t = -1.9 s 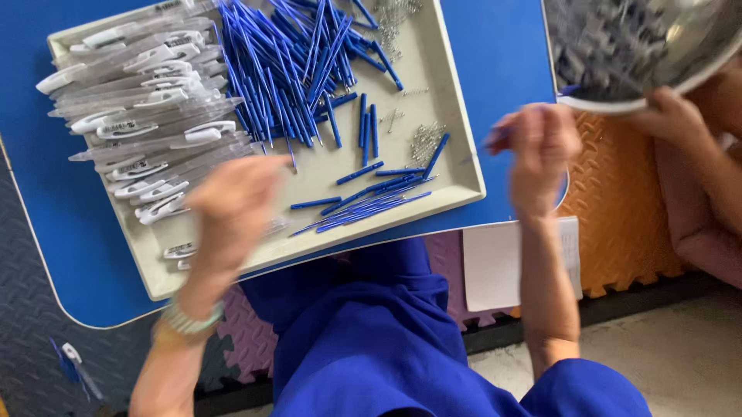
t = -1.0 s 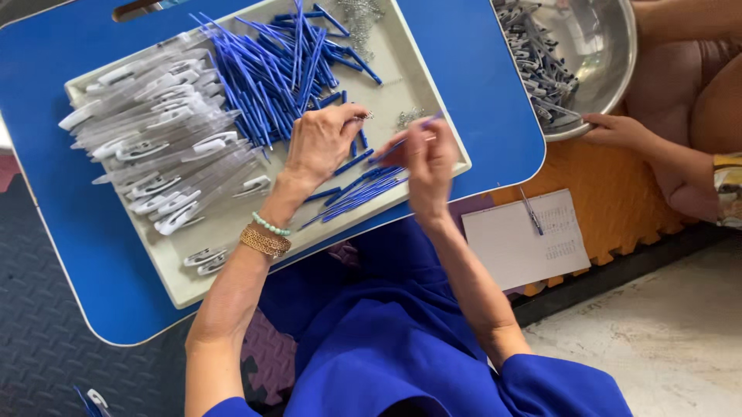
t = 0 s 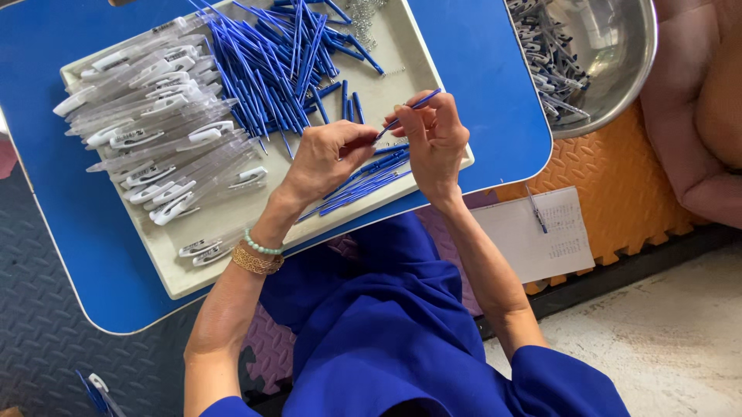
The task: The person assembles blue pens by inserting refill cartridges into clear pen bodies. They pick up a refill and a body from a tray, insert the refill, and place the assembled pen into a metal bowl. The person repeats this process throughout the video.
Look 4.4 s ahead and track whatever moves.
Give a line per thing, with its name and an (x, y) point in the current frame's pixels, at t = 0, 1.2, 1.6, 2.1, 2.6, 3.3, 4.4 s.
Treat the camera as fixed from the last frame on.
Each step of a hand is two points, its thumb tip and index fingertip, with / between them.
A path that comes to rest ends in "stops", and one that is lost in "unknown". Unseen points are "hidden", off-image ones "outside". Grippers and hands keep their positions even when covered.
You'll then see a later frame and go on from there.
thin blue refill: (410, 109) (354, 84) (347, 92) (339, 102) (329, 112) (325, 111) (320, 112)
small metal spring: (377, 138) (359, 125) hidden hidden hidden (351, 130) (351, 140)
left hand: (375, 145)/(384, 133) (358, 126)/(358, 122) (363, 115)/(360, 109) (353, 120)/(355, 114) (348, 121)/(344, 111) (348, 121)/(345, 112) (347, 128)/(343, 119)
right hand: (403, 110)/(409, 104) (366, 131)/(374, 121) (374, 119)/(373, 115) (358, 126)/(359, 126) (358, 132)/(351, 125) (353, 138)/(350, 131) (349, 146)/(352, 133)

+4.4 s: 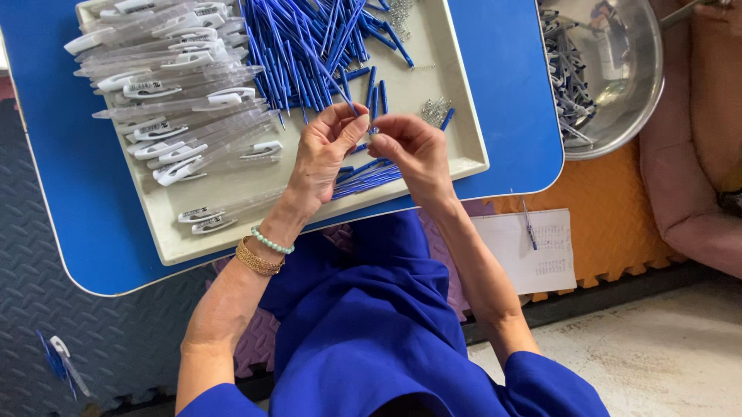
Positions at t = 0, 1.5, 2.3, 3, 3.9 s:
thin blue refill: (344, 98) (331, 111) (374, 128) (411, 138) (400, 137)
clear pen body with white clip: (241, 156) (241, 156) (241, 156) hidden (252, 168)
small metal spring: (372, 131) hidden (351, 152) (375, 161) (360, 163)
left hand: (369, 118)/(366, 109) (353, 128)/(349, 118) (354, 163)/(347, 119) (326, 71)/(321, 59) (267, 177)/(263, 156)
right hand: (370, 136)/(374, 124) (348, 152)/(354, 144) (354, 147)/(350, 137) (406, 135)/(402, 138) (397, 135)/(391, 134)

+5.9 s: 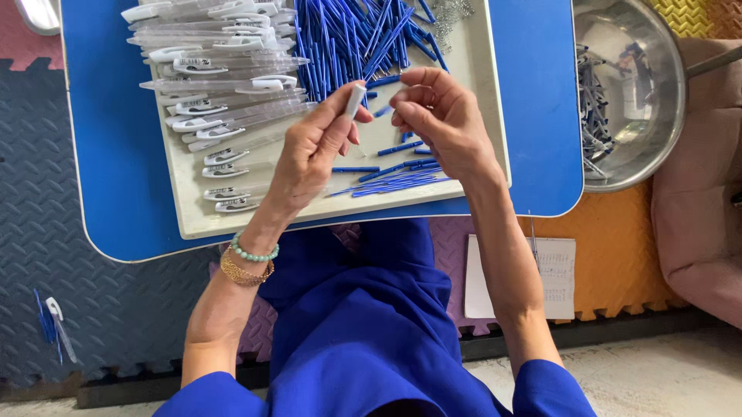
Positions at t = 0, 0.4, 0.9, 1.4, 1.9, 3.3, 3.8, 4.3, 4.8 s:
clear pen body with white clip: (342, 122) (317, 130) (333, 144) (349, 154) (349, 157) (358, 155) (386, 156) (433, 154) (573, 137)
blue pen plunger: (383, 111) (386, 125) (391, 144) (419, 124) (410, 133) (407, 134) (419, 141) (483, 131) hidden
left hand: (348, 120)/(360, 84) (324, 103)/(338, 81) (367, 144)/(366, 138) (375, 158)/(379, 132) (368, 167)/(374, 143) (384, 165)/(388, 140) (397, 172)/(404, 146) (371, 194)/(378, 169) (330, 166)/(324, 139)
right hand: (402, 110)/(402, 79) (376, 142)/(380, 135) (382, 152)/(384, 133) (435, 117)/(427, 112) (406, 130)/(402, 126) (398, 136)/(416, 114) (402, 150)/(402, 136) (475, 138)/(477, 120) (562, 135)/(580, 125)

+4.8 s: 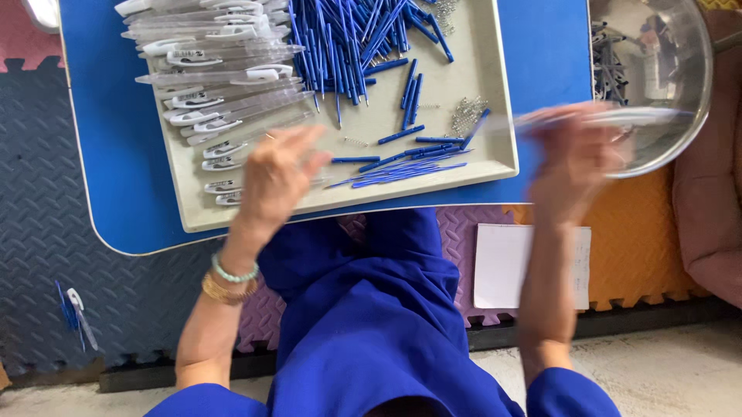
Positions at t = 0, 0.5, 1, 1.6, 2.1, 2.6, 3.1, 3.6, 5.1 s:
thin blue refill: hidden hidden (438, 119) (412, 137) (419, 136) (415, 138) (397, 143) (403, 145) (428, 166)
clear pen body with white clip: (238, 162) (238, 162) (238, 162) (238, 162) (238, 162) (238, 162) (238, 162) hidden (322, 142)
small metal spring: (354, 142) (354, 142) hidden hidden hidden (361, 149) (356, 157) (358, 153) (376, 158)
left hand: (330, 155)/(323, 128) (343, 126)/(322, 123) (372, 147)/(370, 145) (350, 148)/(348, 145) (356, 143)/(354, 142) (353, 147)/(358, 148) (345, 154)/(346, 141) (291, 151)/(285, 143) (284, 133)/(284, 121)
right hand: (574, 117)/(594, 105) (597, 124)/(601, 136) (460, 132)/(462, 100) (416, 133)/(410, 131) (427, 132)/(420, 132) (428, 134)/(418, 129) (405, 140)/(393, 132) (410, 144)/(400, 133) (428, 163)/(409, 154)

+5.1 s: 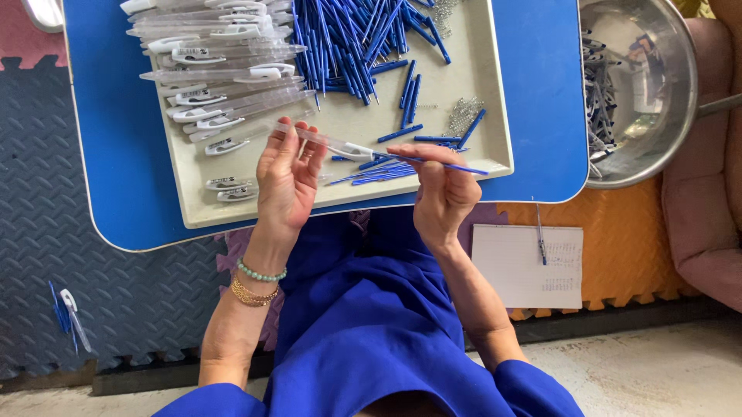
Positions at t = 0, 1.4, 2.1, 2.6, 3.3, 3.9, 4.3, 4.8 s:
clear pen body with white clip: (325, 141) (354, 135) (352, 125) (359, 146) (363, 147) (369, 149) stops
blue pen plunger: hidden hidden (405, 140) (428, 128) (427, 133) (420, 135) (410, 142) (416, 139)
left hand: (288, 132)/(288, 120) (369, 141)/(368, 122) (377, 128)/(377, 126) (383, 147)/(393, 125) (388, 149)/(398, 128) (393, 157)/(397, 135) stops
right hand: (432, 159)/(413, 151) (401, 120)/(404, 114) (402, 155)/(408, 138) (438, 124)/(436, 120) (432, 129)/(421, 122) (420, 131)/(434, 120) (414, 136)/(425, 128) (435, 127)/(447, 121)

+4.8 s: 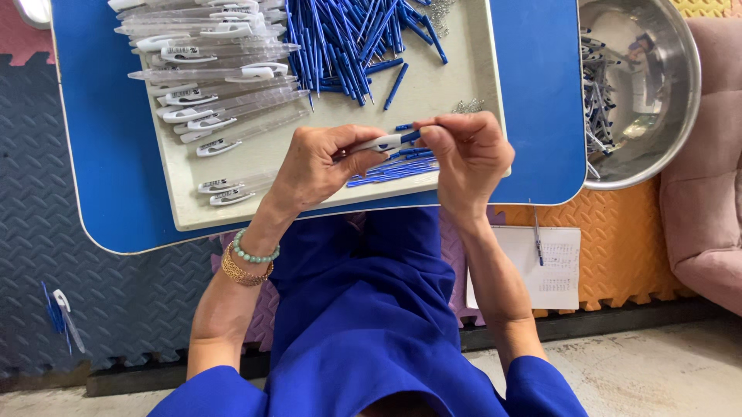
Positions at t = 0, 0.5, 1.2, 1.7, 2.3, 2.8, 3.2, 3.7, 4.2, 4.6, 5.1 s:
clear pen body with white clip: (358, 148) (358, 148) (362, 146) (341, 151) (344, 155) (346, 156) (356, 154) (363, 146) (405, 155) (643, 125) (589, 158)
left hand: (383, 156)/(386, 135) (382, 156)/(384, 133) (386, 152)/(389, 134) (366, 158)/(368, 141) (367, 166)/(369, 143) (367, 161)/(368, 143) (378, 161)/(379, 144) (384, 155)/(385, 137) (400, 169)/(404, 145) (350, 155)/(350, 130) (374, 33)/(368, 12)
right hand: (428, 124)/(441, 118) (413, 130)/(424, 125) (412, 133)/(417, 125) (445, 121)/(451, 113) (427, 126)/(436, 120) (421, 135)/(428, 128) (411, 141)/(422, 132) (398, 149)/(406, 129) (400, 156)/(397, 139) (701, 139)/(674, 129) (604, 164)/(594, 161)

